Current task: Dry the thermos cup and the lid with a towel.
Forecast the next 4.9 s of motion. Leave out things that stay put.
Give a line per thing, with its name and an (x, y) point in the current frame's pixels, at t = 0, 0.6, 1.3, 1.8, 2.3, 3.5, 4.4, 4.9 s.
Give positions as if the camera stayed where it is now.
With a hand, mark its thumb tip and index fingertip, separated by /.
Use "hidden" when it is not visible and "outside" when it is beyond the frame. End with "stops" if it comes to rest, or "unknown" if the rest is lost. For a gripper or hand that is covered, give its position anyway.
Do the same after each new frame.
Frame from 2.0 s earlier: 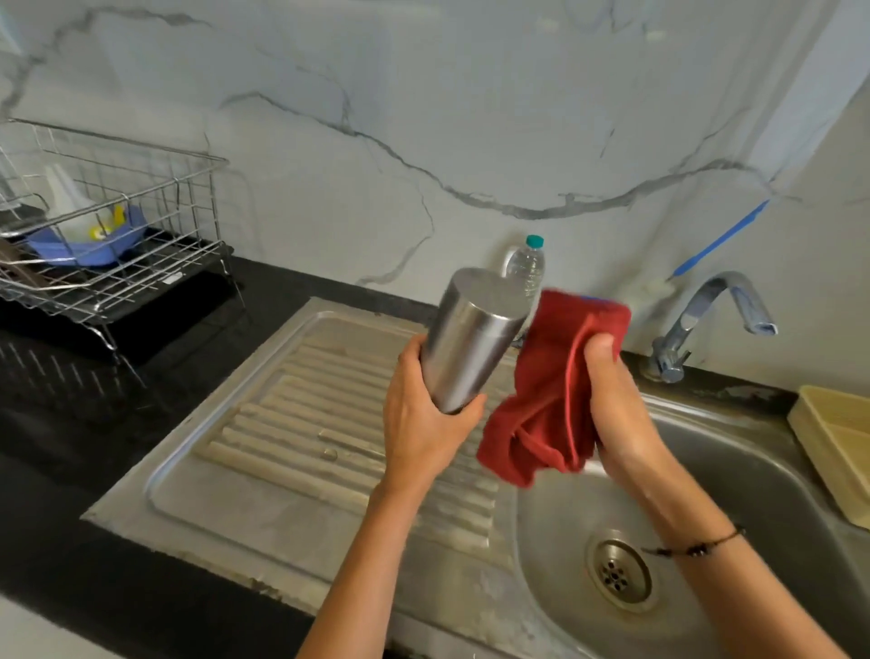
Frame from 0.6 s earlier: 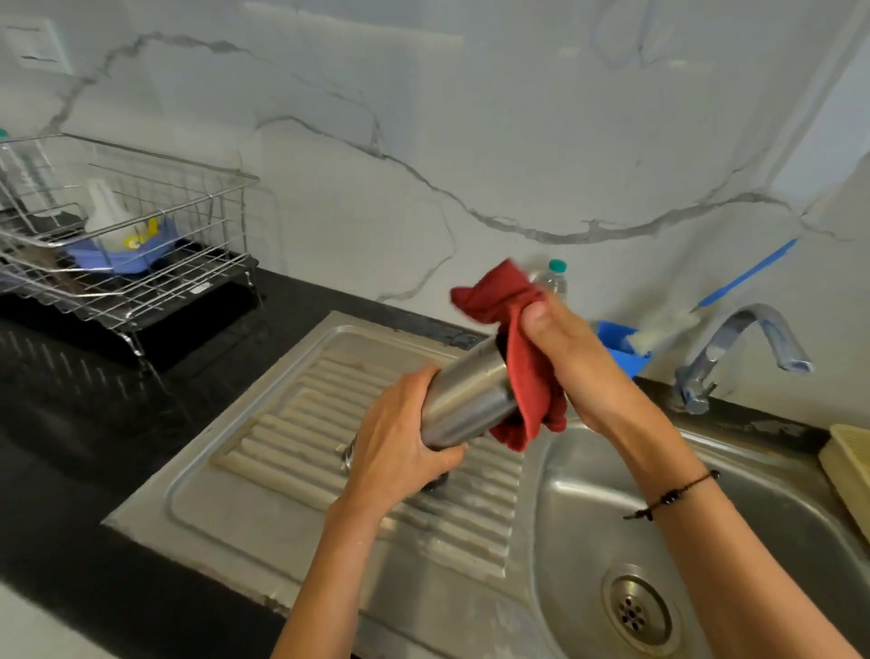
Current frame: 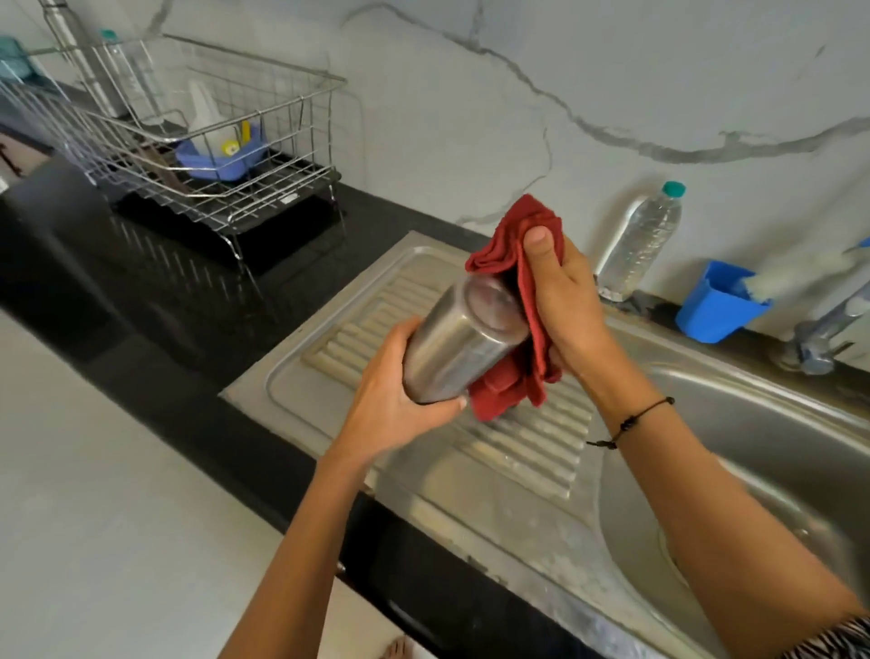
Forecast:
stainless steel thermos body: (451, 348) (413, 371) stops
red towel: (523, 302) (508, 390) (557, 413) (613, 437) (637, 392) (675, 385) (643, 427) (650, 478)
black thermos stopper lid: (517, 393) (517, 393) (517, 393) (556, 390) (589, 388) (615, 401) (620, 396) (623, 393)
left hand: (469, 401)/(439, 322) (454, 416)/(398, 352) (424, 467)/(385, 420) (522, 393)/(527, 351) (569, 338)/(587, 376) (590, 365)/(617, 399) (591, 348)/(596, 376) (633, 353)/(606, 369)
right hand: (525, 221)/(500, 243) (533, 301)/(495, 319) (597, 328)/(547, 341) (638, 361)/(609, 377) (670, 348)/(633, 345) (707, 326)/(671, 322) (633, 402)/(629, 363) (638, 358)/(627, 379)

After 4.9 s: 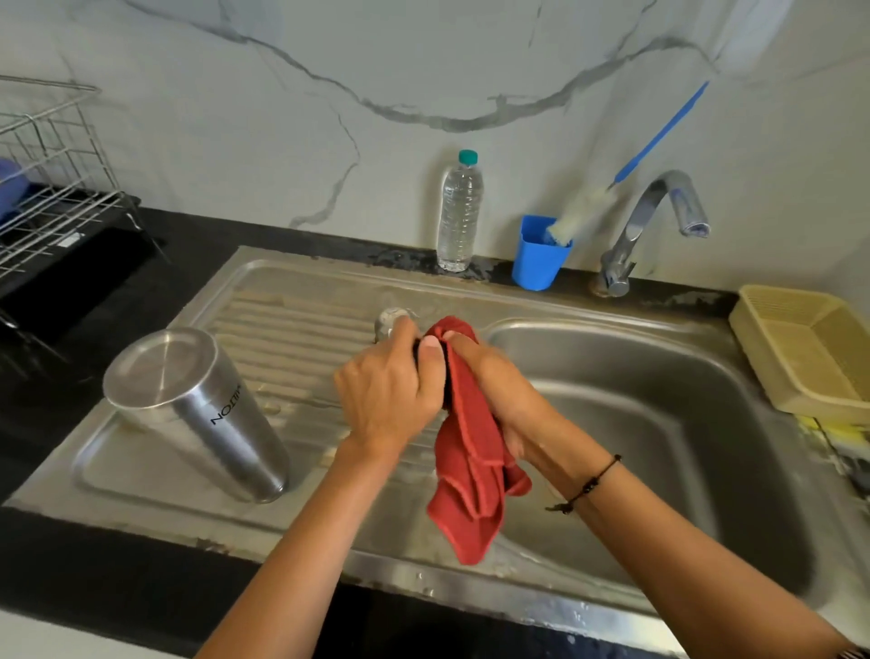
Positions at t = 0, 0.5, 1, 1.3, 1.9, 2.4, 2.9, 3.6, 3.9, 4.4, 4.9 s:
red towel: (470, 442) (479, 381) (479, 405) (502, 424) (471, 415) (484, 372) (462, 390) (465, 388) (478, 402) (454, 391) (478, 374)
black thermos stopper lid: (432, 370) (456, 346) (450, 338) (470, 359) (441, 363) (439, 350) (426, 347) (425, 345) (434, 351) (420, 353) (409, 365)
left hand: (424, 331)/(416, 350) (443, 303)/(471, 366) (449, 291)/(445, 342) (470, 329)/(454, 340) (450, 336)/(459, 338) (431, 344)/(432, 319) (421, 343)/(432, 322) (431, 323)/(442, 319) (406, 337)/(445, 336) (404, 335)/(446, 339) (397, 338)/(411, 335)
right hand: (440, 332)/(432, 355) (470, 360)/(474, 335) (460, 342)/(457, 322) (470, 353)/(464, 359) (459, 363)/(464, 332) (478, 313)/(466, 306) (453, 322)/(442, 326) (458, 334)/(458, 336) (471, 331)/(464, 339) (447, 345)/(445, 331) (463, 324)/(454, 315)

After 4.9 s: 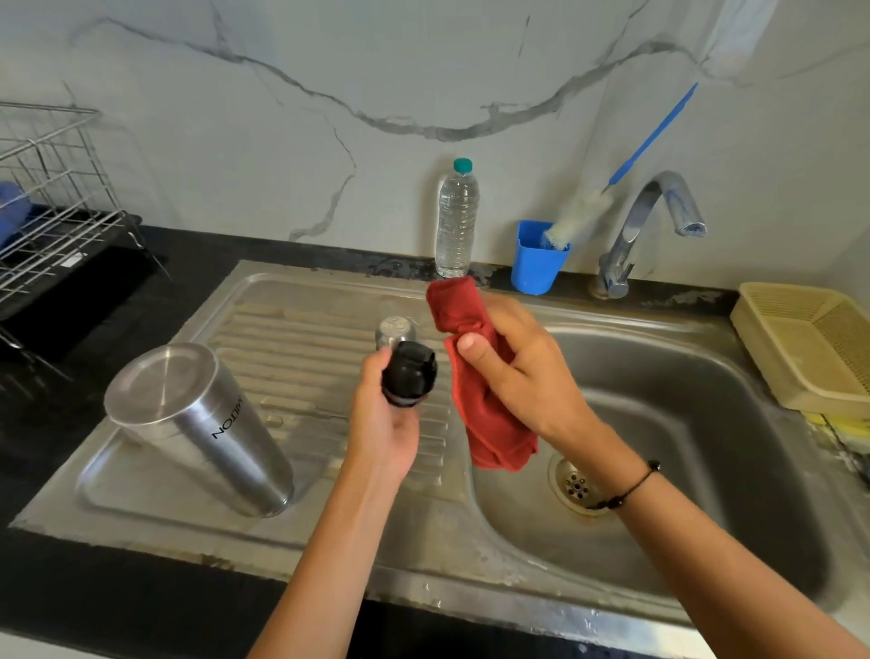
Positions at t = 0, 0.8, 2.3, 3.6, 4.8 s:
red towel: (478, 380) (445, 444) (424, 430) (474, 490) (509, 421)
black thermos stopper lid: (409, 374) (408, 408) (365, 438) (398, 479) (411, 478)
small steel thermos cup cap: (396, 334) (396, 334) (396, 334) (396, 334) (423, 324)
left hand: (397, 346)/(411, 343) (405, 362)/(428, 374) (364, 401)/(368, 414) (409, 485)/(395, 437) (431, 321)/(404, 308)
right hand: (461, 330)/(453, 322) (425, 344)/(427, 353) (387, 376)/(415, 363) (418, 453)/(421, 408) (461, 377)/(476, 352)

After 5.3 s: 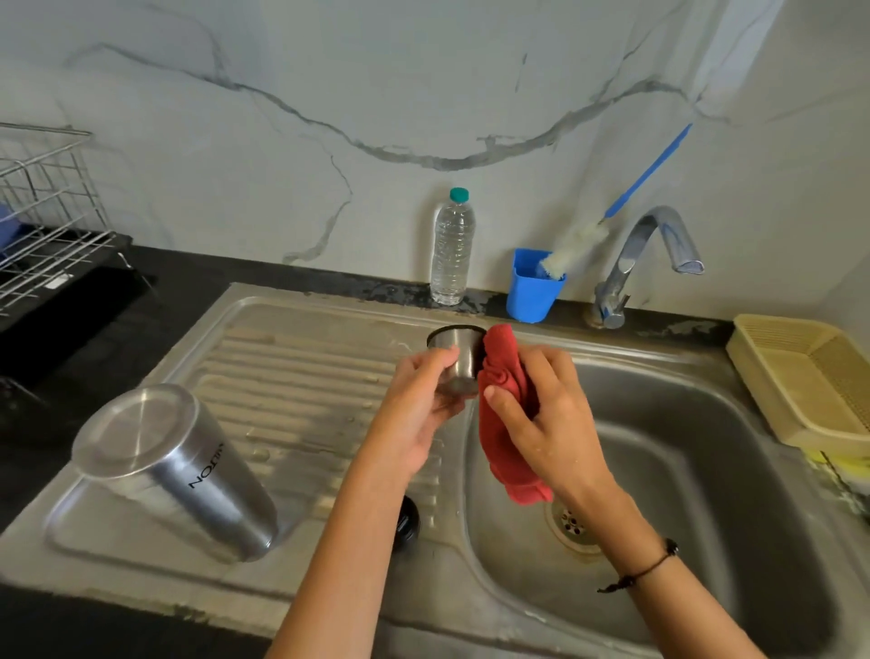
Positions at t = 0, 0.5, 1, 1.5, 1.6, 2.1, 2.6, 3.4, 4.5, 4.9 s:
red towel: (506, 414) (522, 435) (463, 394) (467, 435) (470, 443) (521, 401) (496, 432) (499, 429) (502, 414) (503, 455)
small steel thermos cup cap: (457, 359) (456, 396) (443, 382) (428, 367) (425, 363) (448, 354) (440, 364) (449, 392) (462, 386) (467, 372)
left hand: (459, 351)/(452, 357) (446, 377)/(458, 404) (434, 351)/(466, 371) (406, 324)/(467, 348) (406, 329)/(462, 351) (416, 316)/(442, 321) (436, 304)/(483, 334) (447, 355)/(470, 374) (461, 314)/(489, 363) (456, 326)/(498, 354)
right hand: (489, 386)/(499, 346) (505, 382)/(508, 363) (456, 435)/(455, 367) (441, 416)/(450, 333) (427, 424)/(442, 335) (484, 369)/(497, 310) (441, 390)/(447, 352) (470, 399)/(474, 355) (472, 421)/(508, 371) (453, 448)/(473, 347)

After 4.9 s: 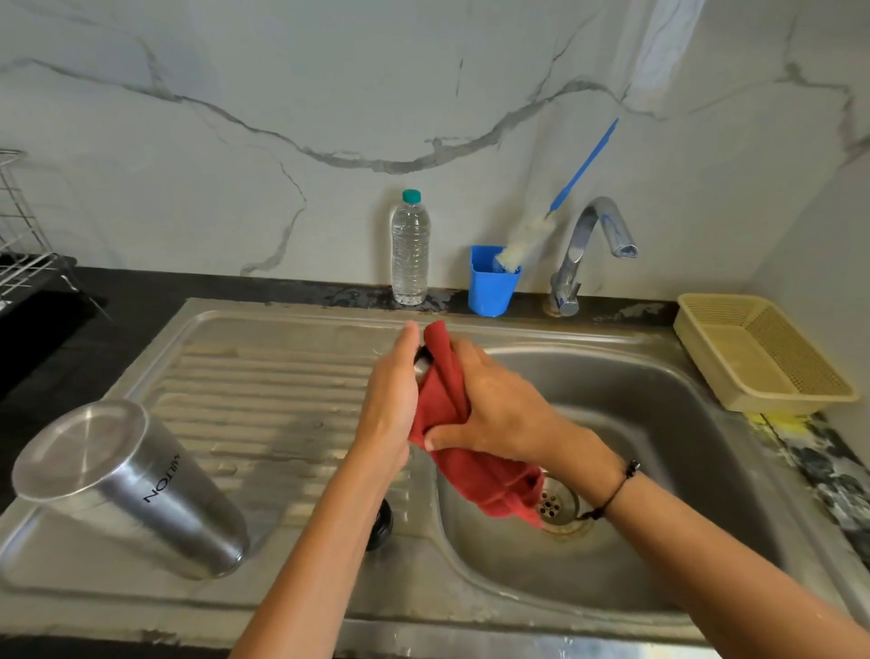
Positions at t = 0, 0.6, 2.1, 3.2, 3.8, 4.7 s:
red towel: (465, 442) (493, 478) (452, 449) (449, 421) (415, 458) (422, 449)
small steel thermos cup cap: (423, 364) (433, 380) (421, 342) (390, 389) (348, 419) (342, 434)
left hand: (411, 321)/(454, 346) (432, 340)/(453, 366) (445, 359)/(435, 392) (370, 379)/(404, 368) (320, 403)/(366, 394) (375, 458)/(342, 423)
right hand: (416, 440)/(431, 341) (446, 390)/(420, 391) (415, 386)/(402, 377) (457, 329)/(440, 351) (368, 455)/(365, 388) (379, 433)/(367, 405)

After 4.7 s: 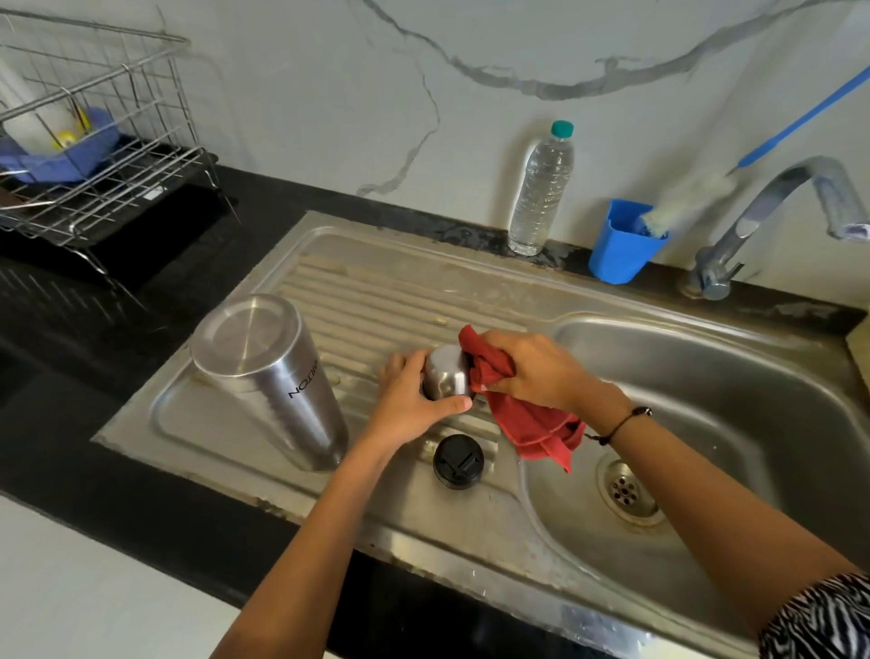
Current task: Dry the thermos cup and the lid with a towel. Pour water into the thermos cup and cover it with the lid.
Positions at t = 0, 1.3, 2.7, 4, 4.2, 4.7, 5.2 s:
stainless steel thermos body: (277, 382) (277, 382) hidden (275, 383) (281, 380) (307, 345) (328, 393)
red towel: (523, 408) (554, 423) outside hidden hidden hidden hidden
left hand: (473, 404)/(444, 362) (461, 379)/(424, 334) outside/(859, 350) (230, 386)/(267, 383) (245, 357)/(268, 337) (313, 393)/(277, 302) (306, 432)/(297, 363)
right hand: (483, 381)/(475, 350) (513, 382)/(523, 351) outside (314, 324)/(316, 359) (295, 305)/(288, 330) (321, 411)/(325, 294) (338, 456)/(343, 351)

